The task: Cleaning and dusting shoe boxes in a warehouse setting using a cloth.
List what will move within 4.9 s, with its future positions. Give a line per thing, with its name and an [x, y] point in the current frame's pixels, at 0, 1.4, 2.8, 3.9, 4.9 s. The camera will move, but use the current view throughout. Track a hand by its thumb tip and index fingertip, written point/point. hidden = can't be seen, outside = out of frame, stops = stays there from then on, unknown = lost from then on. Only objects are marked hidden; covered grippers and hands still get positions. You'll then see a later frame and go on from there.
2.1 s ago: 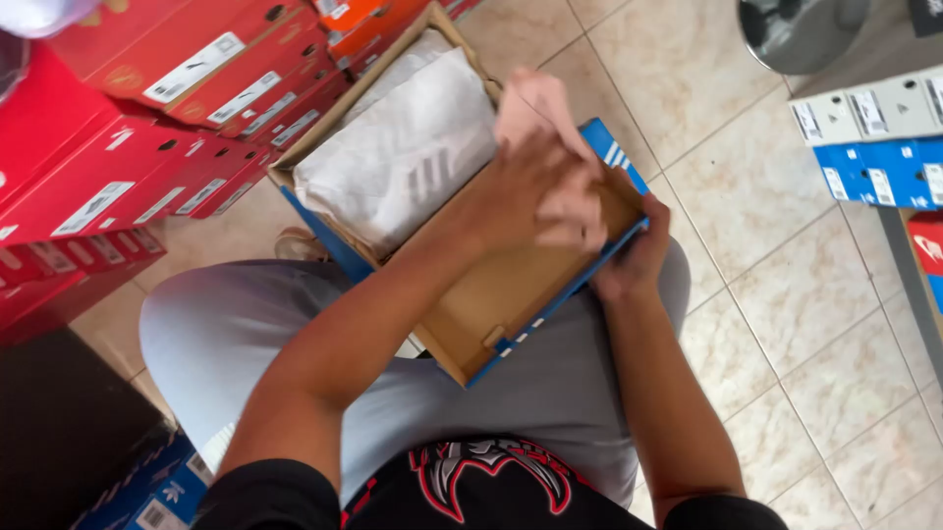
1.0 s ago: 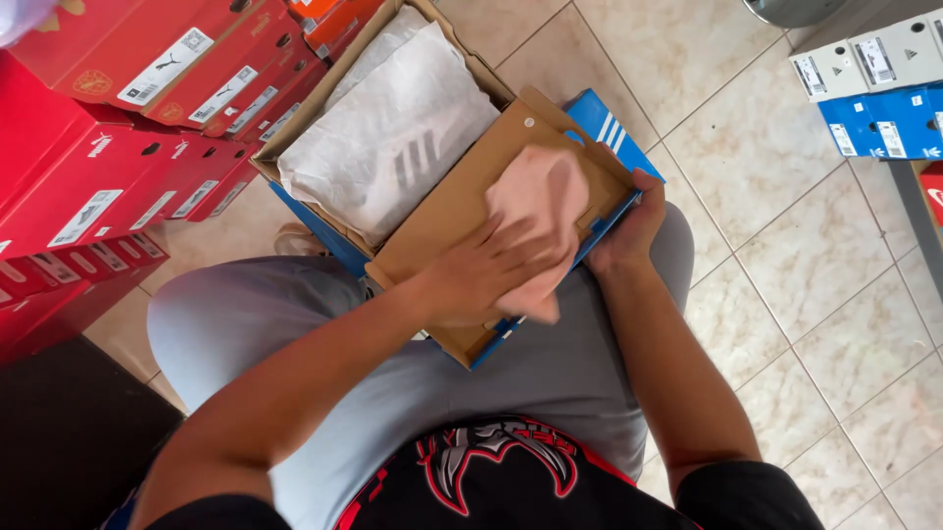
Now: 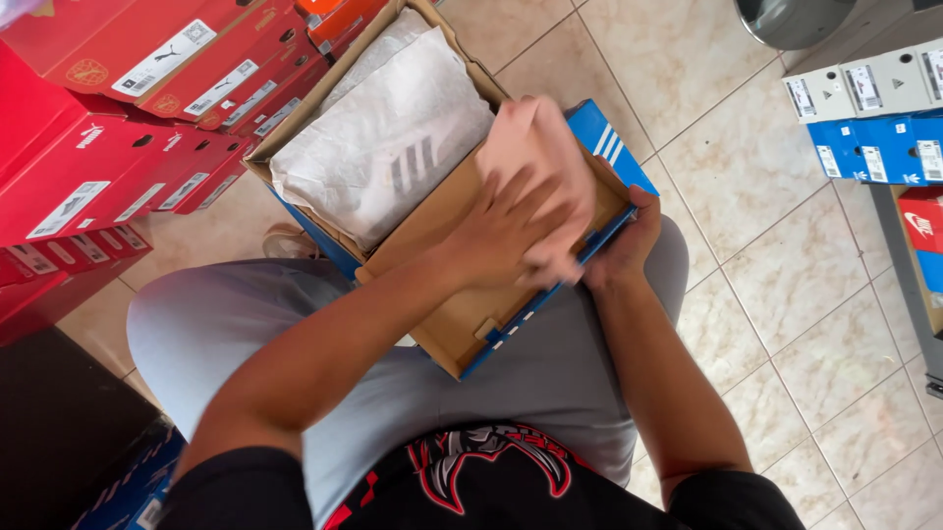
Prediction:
pink cloth: [542, 180] [278, 287] [623, 201] [319, 161] [346, 160]
blue shoe box with white stripes: [445, 188] [376, 143] [659, 254] [611, 143] [611, 143]
blue shoe box with white stripes: [321, 238] [321, 238] [321, 238] [321, 238] [423, 169]
left hand: [553, 270]/[574, 210] [251, 210]/[230, 201] [652, 173]/[633, 179] [275, 121]/[274, 110] [274, 183]/[261, 177]
right hand: [632, 188]/[601, 158] [434, 73]/[448, 59] [705, 280]/[694, 286] [500, 124]/[495, 72] [323, 149]/[302, 117]

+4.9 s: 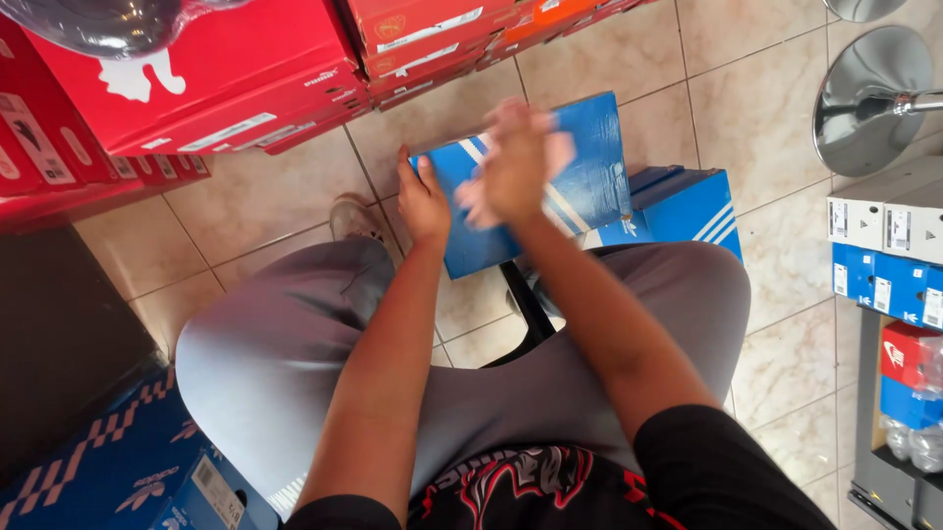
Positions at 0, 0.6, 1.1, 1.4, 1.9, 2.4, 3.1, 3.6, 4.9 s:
pink cloth: [516, 165] [464, 185] [446, 155] [526, 125] [479, 133] [427, 170] [454, 161] [470, 149] [606, 146]
blue shoe box with white stripes: [523, 184] [520, 174] [527, 174] [523, 183] [528, 185] [534, 183] [553, 174] [557, 166] [533, 182]
left hand: [420, 159]/[402, 148] [413, 158]/[410, 156] [397, 160]/[427, 168] [447, 166]/[408, 163] [448, 176]/[410, 176] [445, 191]/[431, 191] [428, 196]/[431, 176] [431, 167]/[413, 159] [468, 173]/[442, 145]
right hand: [499, 148]/[493, 113] [450, 212]/[430, 174] [432, 187]/[406, 157] [528, 76]/[537, 88] [442, 110]/[462, 127] [396, 149]/[426, 151] [442, 140]/[437, 128] [467, 200]/[457, 165] [616, 116]/[637, 112]

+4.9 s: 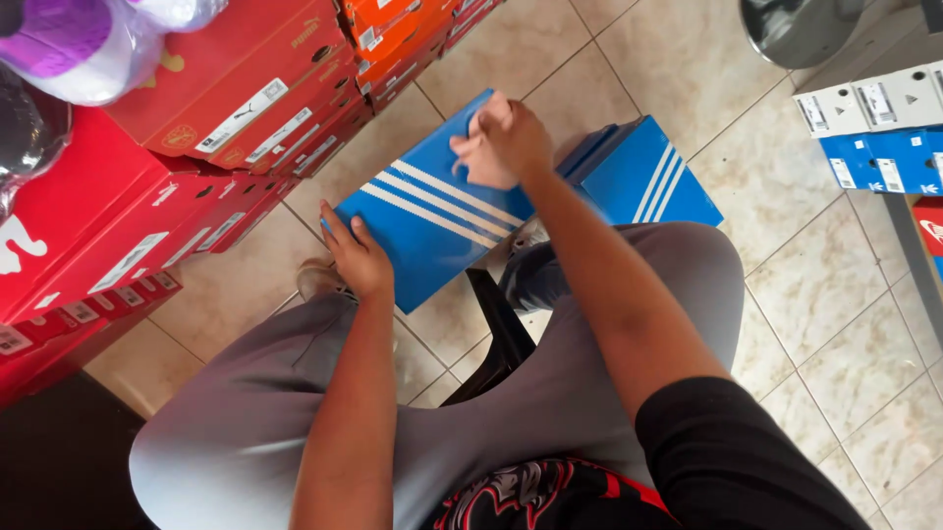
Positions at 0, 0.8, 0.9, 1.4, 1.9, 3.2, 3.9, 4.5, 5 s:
pink cloth: [483, 147] [493, 129] [522, 172] [459, 254] [441, 261] [488, 207] [393, 192] [385, 220] [324, 197]
left hand: [352, 219]/[319, 202] [346, 213]/[314, 199] [351, 208]/[319, 196] [361, 212]/[329, 199] [362, 214]/[329, 201] [355, 215]/[321, 205] [295, 225]/[282, 213] [389, 236]/[354, 229] [320, 219]/[316, 206]
right hand: [477, 118]/[501, 106] [470, 102]/[481, 112] [513, 129]/[520, 155] [470, 218]/[459, 234] [445, 257]/[447, 260] [467, 247]/[488, 223] [396, 204]/[389, 158] [405, 190]/[399, 164] [443, 174]/[488, 101]

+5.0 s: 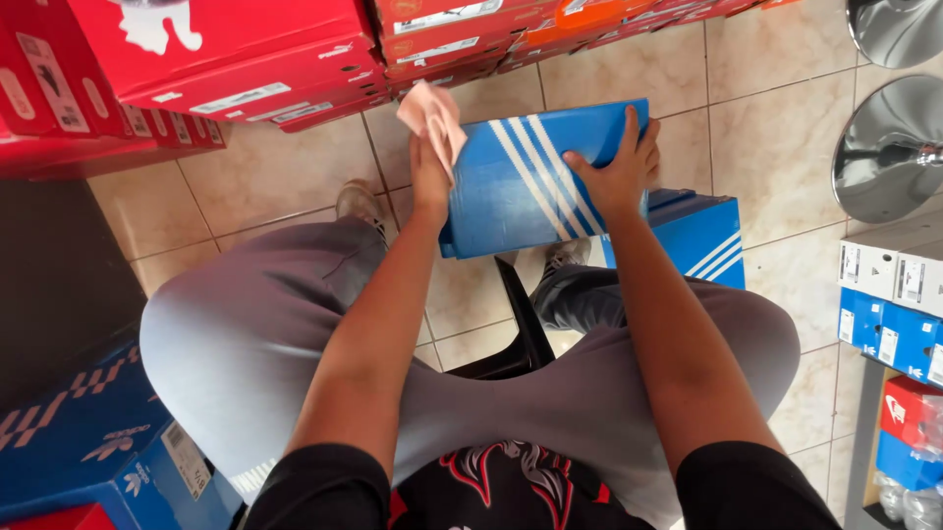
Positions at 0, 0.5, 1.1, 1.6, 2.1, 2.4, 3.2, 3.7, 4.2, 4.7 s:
pink cloth: [435, 124] [451, 127] [588, 126] [584, 142] [488, 156] [557, 172] [634, 195] [629, 130] [661, 195] [770, 289]
blue shoe box with white stripes: [542, 180] [539, 181] [527, 201] [532, 204] [526, 201] [537, 193] [544, 185] [544, 177] [561, 177] [558, 257]
left hand: [423, 142]/[422, 128] [434, 119]/[428, 131] [594, 101]/[578, 115] [613, 107]/[587, 141] [498, 136]/[481, 142] [532, 135]/[529, 104] [488, 136]/[470, 141] [486, 131]/[471, 138] [510, 127]/[493, 124] [512, 308]/[474, 246]
right hand: [563, 152]/[636, 106] [561, 157]/[629, 112] [535, 169]/[621, 124] [542, 175]/[635, 133] [544, 175]/[639, 131] [576, 159]/[619, 117] [621, 164]/[630, 178] [613, 108]/[618, 119] [685, 154]/[680, 155] [809, 303]/[798, 287]

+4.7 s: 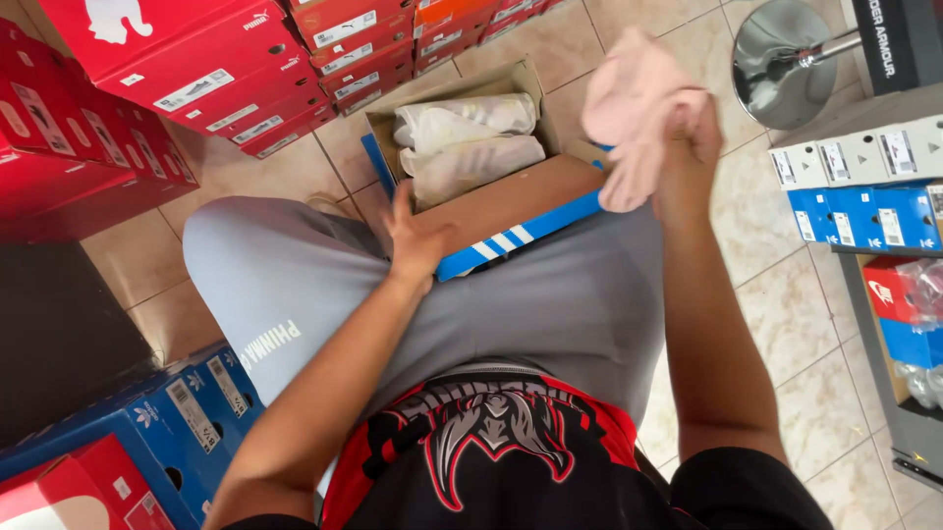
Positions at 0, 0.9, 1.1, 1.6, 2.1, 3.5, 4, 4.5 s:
pink cloth: [637, 118] [544, 175] [463, 227] [477, 212] [450, 232] [529, 179] [550, 166] [588, 145]
blue shoe box with white stripes: [486, 174] [504, 196] [508, 193] [506, 192] [510, 190] [508, 198] [504, 186] [461, 150]
left hand: [457, 225]/[415, 187] [431, 237]/[417, 226] [431, 237]/[418, 227] [431, 236]/[415, 227] [431, 228]/[416, 220] [436, 234]/[420, 224] [436, 222]/[422, 219] [396, 146]/[371, 153]
right hand: [663, 113]/[657, 111] [516, 212]/[528, 176] [475, 257]/[455, 236] [510, 232]/[498, 239] [460, 265]/[433, 245] [525, 214]/[529, 204] [562, 165]/[574, 154] [580, 105]/[580, 103]

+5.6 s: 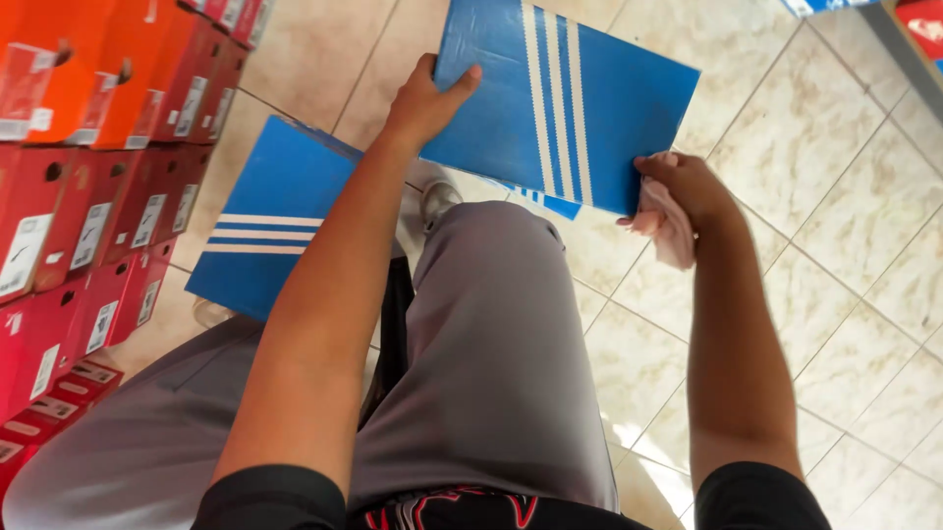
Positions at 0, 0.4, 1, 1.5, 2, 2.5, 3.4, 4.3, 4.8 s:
pink cloth: [663, 218] [657, 220] [657, 195] [190, 231] [216, 277] [194, 294] [238, 229] [215, 322] [228, 248]
blue shoe box with white stripes: [557, 106] [578, 130] [539, 106] stops
blue shoe box with white stripes: [280, 228] [280, 228] [280, 228] [331, 223] [367, 207] [368, 196] [383, 214] [387, 211] [376, 212]
left hand: [476, 71]/[454, 70] [511, 80]/[491, 71] [381, 119]/[374, 102] [215, 312]/[217, 306] [223, 320]/[220, 312] [219, 312]/[213, 308] [233, 313]/[225, 316] [259, 315]/[247, 314] [231, 320]/[227, 314]
right hand: [634, 161]/[633, 173] [644, 166]/[641, 178] [669, 152]/[656, 162] [224, 251]/[213, 221] [245, 294]/[211, 277] [203, 313]/[178, 290] [199, 244]/[215, 226] [172, 339]/[195, 320] [210, 256]/[188, 241]

